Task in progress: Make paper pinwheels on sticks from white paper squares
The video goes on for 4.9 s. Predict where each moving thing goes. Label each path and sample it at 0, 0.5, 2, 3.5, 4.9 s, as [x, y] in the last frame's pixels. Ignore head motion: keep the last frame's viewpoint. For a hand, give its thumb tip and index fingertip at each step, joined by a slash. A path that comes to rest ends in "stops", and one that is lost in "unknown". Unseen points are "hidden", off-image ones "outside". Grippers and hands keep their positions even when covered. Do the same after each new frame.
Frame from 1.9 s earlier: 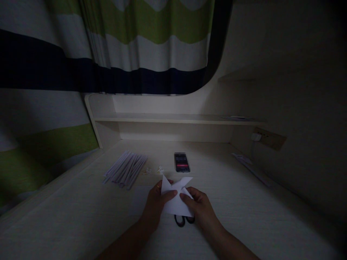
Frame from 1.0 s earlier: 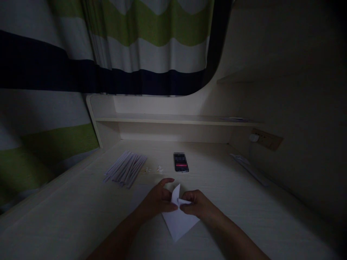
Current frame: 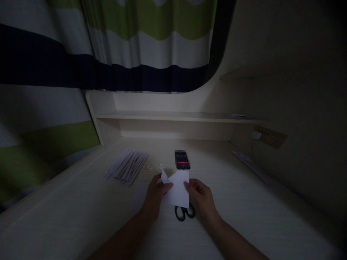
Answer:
white paper pinwheel: [177, 190] [176, 190] [176, 193] [180, 194] [185, 215]
left hand: [172, 183]/[166, 175] [175, 185]/[169, 178] [175, 187]/[171, 178] [179, 190]/[172, 178] [182, 210]/[181, 187]
right hand: [186, 182]/[185, 185] [184, 192]/[178, 183] [183, 195]/[177, 187] [182, 191]/[182, 193] [187, 209]/[187, 211]

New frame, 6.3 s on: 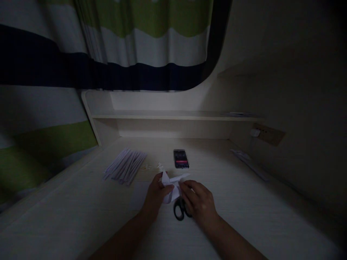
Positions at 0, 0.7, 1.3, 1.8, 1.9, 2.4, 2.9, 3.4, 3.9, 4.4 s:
white paper pinwheel: [174, 186] [172, 187] [172, 187] [176, 186] [176, 186] [177, 189] [177, 190] [177, 190] [170, 183] [164, 180]
left hand: [174, 186]/[168, 174] [175, 188]/[170, 176] [176, 189]/[170, 176] [176, 187]/[166, 173] [177, 188]/[168, 174] [178, 190]/[171, 178] [177, 193]/[172, 179] [176, 193]/[171, 181] [168, 184]/[163, 175] [161, 179]/[157, 172]
right hand: [184, 192]/[179, 184] [180, 194]/[175, 189] [181, 194]/[176, 191] [182, 183]/[184, 189] [179, 187]/[181, 190] [179, 191]/[178, 191] [178, 192]/[177, 193] [179, 192]/[183, 193] [185, 183]/[183, 189] [187, 207]/[182, 201]

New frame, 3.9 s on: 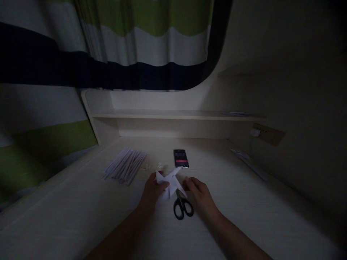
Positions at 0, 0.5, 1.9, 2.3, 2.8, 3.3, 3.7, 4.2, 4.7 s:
white paper pinwheel: [171, 183] [164, 179] [173, 184] stops
black-handled scissors: [182, 204] [181, 206] [188, 188] [191, 181] [196, 190] [193, 192] [190, 194] [188, 203] [188, 209]
left hand: [168, 183]/[164, 174] [162, 178]/[158, 171] [171, 186]/[174, 178] [168, 182]/[167, 174] [169, 182]/[162, 173] [171, 184]/[165, 174] stops
right hand: [185, 182]/[184, 189] [187, 206]/[182, 201] [188, 186]/[192, 180] [190, 178]/[192, 177] [186, 187]/[185, 188] [183, 190]/[183, 193] [182, 192]/[181, 195] [181, 197]/[177, 197] [182, 204]/[177, 201]

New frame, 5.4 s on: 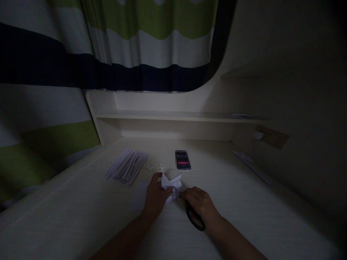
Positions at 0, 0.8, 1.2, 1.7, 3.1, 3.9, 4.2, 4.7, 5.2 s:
black-handled scissors: [191, 211] [190, 211] [192, 206] [192, 209] [193, 214] [194, 205] [195, 199] [195, 215] [190, 197]
right hand: [184, 203]/[178, 200] [182, 203]/[176, 199] [182, 199]/[177, 199] [182, 200]/[177, 199] [181, 205]/[178, 204] [181, 195]/[179, 201] [181, 191]/[178, 199] [184, 208]/[179, 207] [182, 188]/[181, 198]

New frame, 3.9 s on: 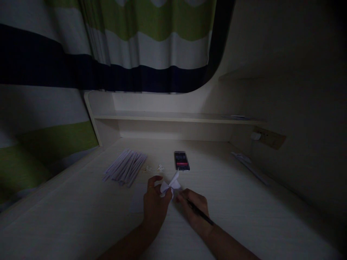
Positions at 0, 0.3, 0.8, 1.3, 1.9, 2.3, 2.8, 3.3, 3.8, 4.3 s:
black-handled scissors: [193, 207] [194, 200] [195, 216] [190, 198] [194, 209] [194, 207] [189, 200] [195, 221] [195, 201] [188, 200]
right hand: [180, 196]/[178, 203] [180, 193]/[178, 200] [183, 210]/[178, 209] [182, 190]/[181, 199] [180, 200]/[177, 204] [180, 197]/[178, 202] [183, 189]/[185, 196] [183, 212]/[176, 211] [180, 193]/[179, 201] [182, 188]/[185, 195]

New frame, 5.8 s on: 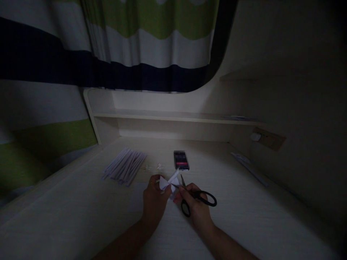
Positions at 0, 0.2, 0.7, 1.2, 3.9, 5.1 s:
white paper pinwheel: [170, 184] [165, 181] [154, 172] [136, 166] hidden [177, 182]
black-handled scissors: [190, 195] [194, 195] [187, 199] [179, 223] [177, 210] [177, 210]
left hand: [170, 185]/[164, 179] [167, 183]/[161, 177] [153, 172]/[147, 169] [138, 167]/[134, 168] unknown
right hand: [180, 187]/[185, 194] [184, 186]/[187, 193] [190, 194]/[181, 187] [186, 214]/[178, 211] [173, 168]/[170, 168] [186, 187]/[180, 182]

